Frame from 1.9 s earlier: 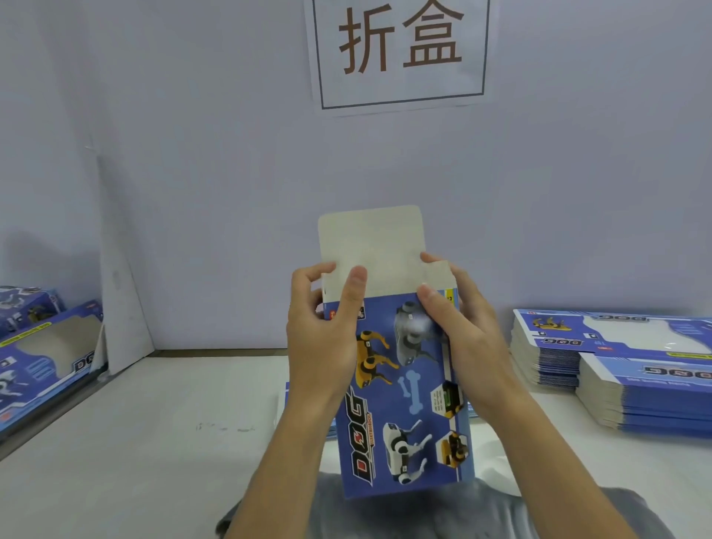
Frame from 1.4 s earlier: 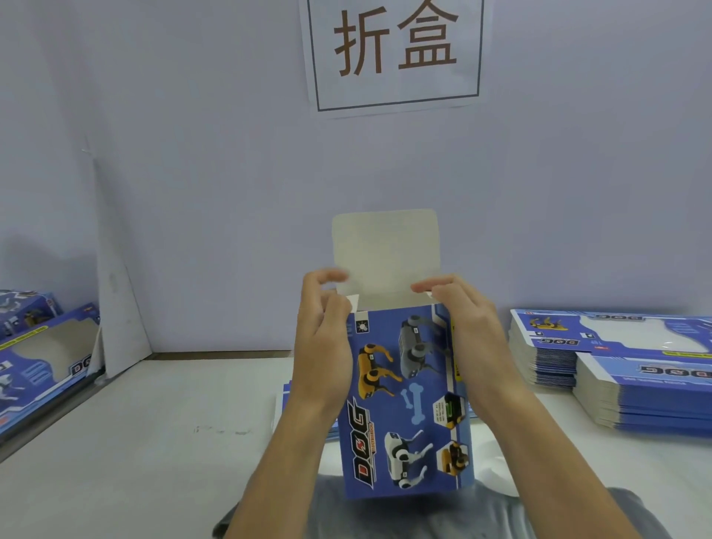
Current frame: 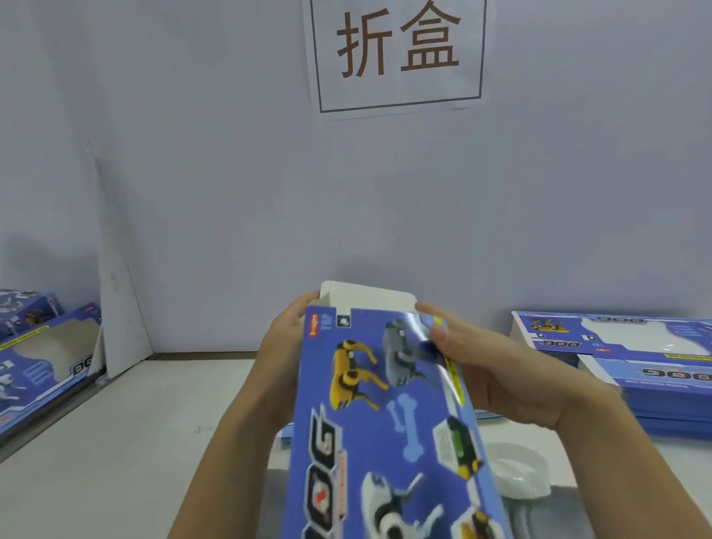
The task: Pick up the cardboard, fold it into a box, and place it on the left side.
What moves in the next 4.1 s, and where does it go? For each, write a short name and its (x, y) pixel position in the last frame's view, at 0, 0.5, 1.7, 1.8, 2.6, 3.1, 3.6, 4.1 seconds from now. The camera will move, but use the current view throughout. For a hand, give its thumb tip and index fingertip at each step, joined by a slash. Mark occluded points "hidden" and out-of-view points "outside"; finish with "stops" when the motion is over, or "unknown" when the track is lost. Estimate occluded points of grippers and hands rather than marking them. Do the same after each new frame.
blue DOG toy cardboard box: (387, 428) (392, 444) (403, 393) (420, 379) (373, 199) hidden hidden hidden
blue DOG toy cardboard box: hidden hidden hidden hidden (375, 391) (383, 390) (378, 339) (443, 358)
right hand: (413, 337)/(389, 324) (418, 335)/(406, 328) (495, 305)/(490, 294) (521, 301)/(528, 290) (472, 382)/(455, 370) (459, 385)/(441, 373) (442, 386)/(423, 384) (450, 391)/(442, 371)

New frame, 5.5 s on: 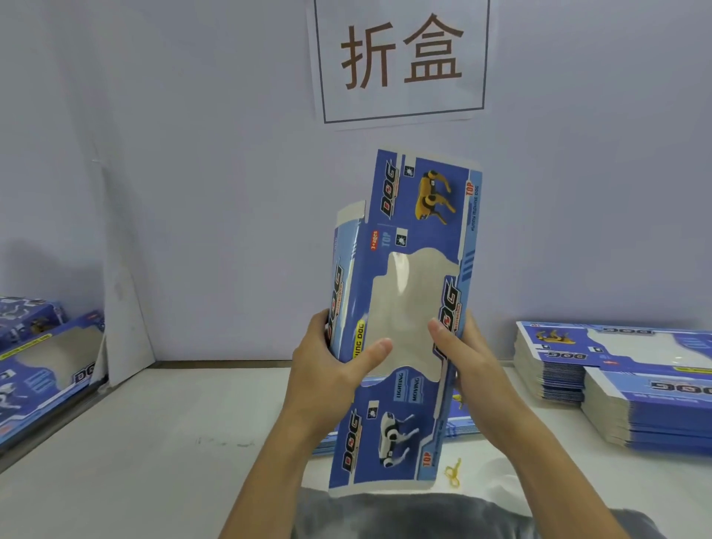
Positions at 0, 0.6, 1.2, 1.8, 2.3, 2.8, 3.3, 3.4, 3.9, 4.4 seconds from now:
blue DOG toy cardboard box: (406, 317) (412, 274) (458, 317) (403, 331) (426, 344) (398, 366) (397, 377) (403, 377) (402, 387) (397, 387)
left hand: (386, 342)/(356, 313) (405, 345)/(348, 294) (447, 349)/(444, 330) (390, 328)/(371, 294) (416, 332)/(386, 297) (367, 293)/(353, 262) (340, 281)/(350, 275) (316, 272)/(352, 278) (320, 292)/(327, 246) (303, 292)/(329, 308)
right hand: (434, 322)/(426, 300) (390, 298)/(413, 273) (455, 324)/(453, 317) (390, 336)/(432, 262) (443, 299)/(500, 235) (405, 317)/(442, 240) (441, 264)/(399, 269) (446, 270)/(407, 278) (439, 301)/(416, 257) (460, 287)/(430, 301)

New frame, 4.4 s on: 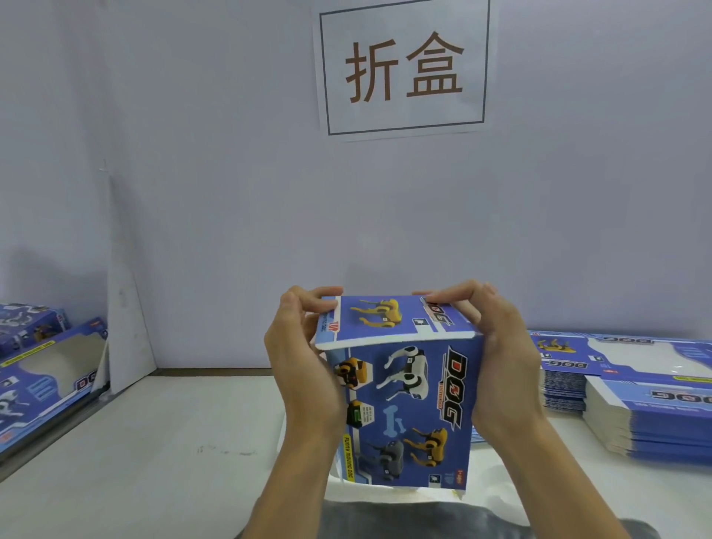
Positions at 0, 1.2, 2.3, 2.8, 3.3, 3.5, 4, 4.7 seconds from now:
blue DOG toy cardboard box: (403, 395) (437, 432) (476, 445) (469, 440) (449, 411) (445, 375) (416, 343) (420, 389)
left hand: (312, 301)/(336, 317) (341, 328)/(346, 324) (380, 336)/(386, 319) (372, 319)/(367, 308) (419, 329)/(403, 294) (394, 293)/(373, 263) (399, 278)/(361, 232) (357, 301)/(341, 269)
right hand: (465, 297)/(435, 310) (474, 281)/(405, 303) (435, 342)/(421, 321) (442, 331)/(430, 300) (492, 288)/(471, 281) (506, 263)/(442, 291) (470, 262)/(468, 204) (454, 300)/(446, 265)

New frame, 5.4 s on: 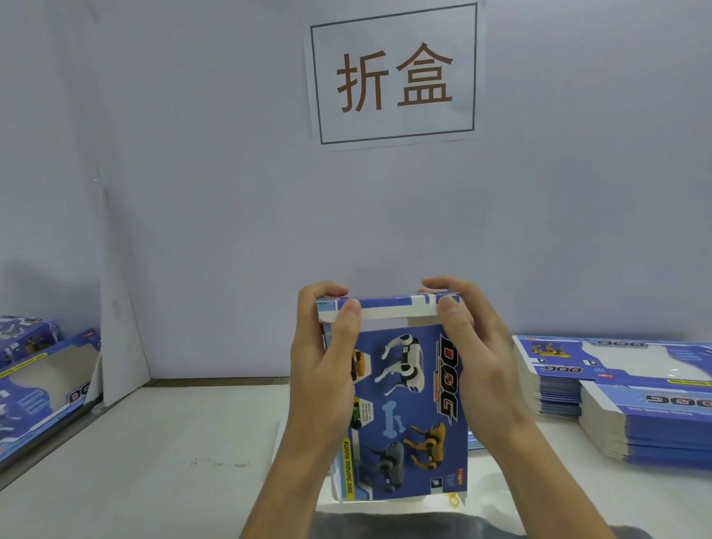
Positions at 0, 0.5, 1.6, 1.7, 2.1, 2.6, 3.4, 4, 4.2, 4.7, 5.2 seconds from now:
blue DOG toy cardboard box: (400, 398) (399, 398) (401, 401) (402, 400) (396, 401) (391, 399) (396, 398) (389, 385) (350, 320) (346, 286) (392, 345)
left hand: (352, 309)/(351, 296) (357, 311)/(362, 298) (371, 315)/(378, 303) (369, 318)/(376, 302) (362, 324)/(369, 312) (372, 336)/(373, 314) (382, 347)/(376, 328) (388, 336)/(361, 293) (313, 301)/(262, 271) (298, 312)/(288, 323) (332, 316)/(304, 295)
right hand: (441, 295)/(424, 289) (447, 305)/(429, 299) (440, 302)/(432, 297) (438, 302)/(433, 300) (429, 321)/(425, 319) (416, 329)/(420, 311) (416, 337)/(422, 325) (420, 315)/(438, 271) (421, 309)/(428, 285) (363, 342)/(379, 323) (406, 362)/(442, 299)

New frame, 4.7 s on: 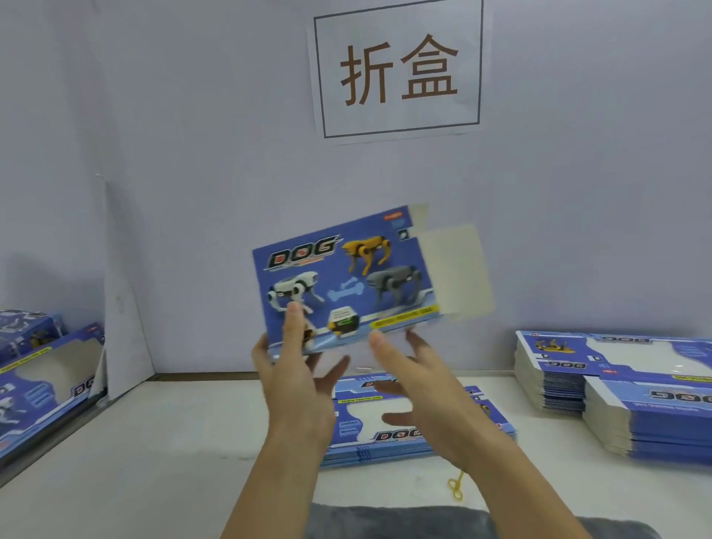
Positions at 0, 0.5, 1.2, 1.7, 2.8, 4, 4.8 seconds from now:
blue DOG toy cardboard box: (350, 280) (397, 340) (396, 423) (398, 436) (398, 420) (408, 454) (423, 415)
left hand: (302, 307)/(292, 317) (337, 311)/(309, 290) (379, 341)/(362, 323) (349, 346)/(348, 320) (329, 323)/(342, 299) (379, 358)/(378, 344) (366, 329)/(378, 335)
right hand: (368, 336)/(383, 318) (411, 357)/(447, 294) (419, 340)/(409, 313) (425, 348)/(419, 330) (423, 331)/(438, 294) (414, 357)/(409, 347) (515, 326)/(526, 316)

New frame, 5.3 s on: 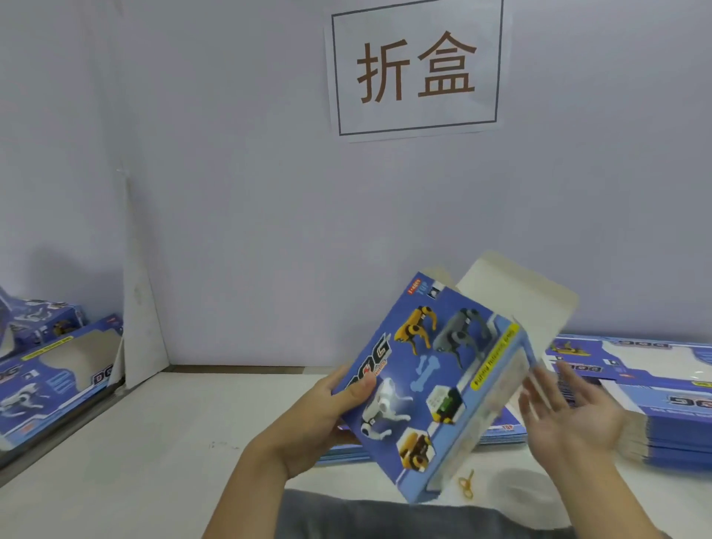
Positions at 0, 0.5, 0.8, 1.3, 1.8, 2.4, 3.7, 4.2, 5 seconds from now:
blue DOG toy cardboard box: (439, 378) (300, 213) (98, 220) (105, 330) stops
blue DOG toy cardboard box: hidden (394, 411) (394, 411) (399, 400) (457, 381) (455, 317) (442, 332) (383, 302) (420, 349)
left hand: (385, 371)/(388, 365) (274, 293)/(298, 274) (328, 365)/(319, 342) (367, 416)/(369, 403) (440, 440)/(434, 420) (342, 316)/(337, 303) (439, 367)/(408, 326) (402, 328)/(337, 311) (387, 316)/(346, 279)
right hand: (571, 376)/(555, 354) (499, 389)/(490, 386) (494, 400)/(478, 386) (467, 411)/(451, 401) (447, 395)/(457, 387) (472, 341)/(481, 326) (449, 357)/(445, 311) (392, 330)/(400, 285) (440, 368)/(436, 302)

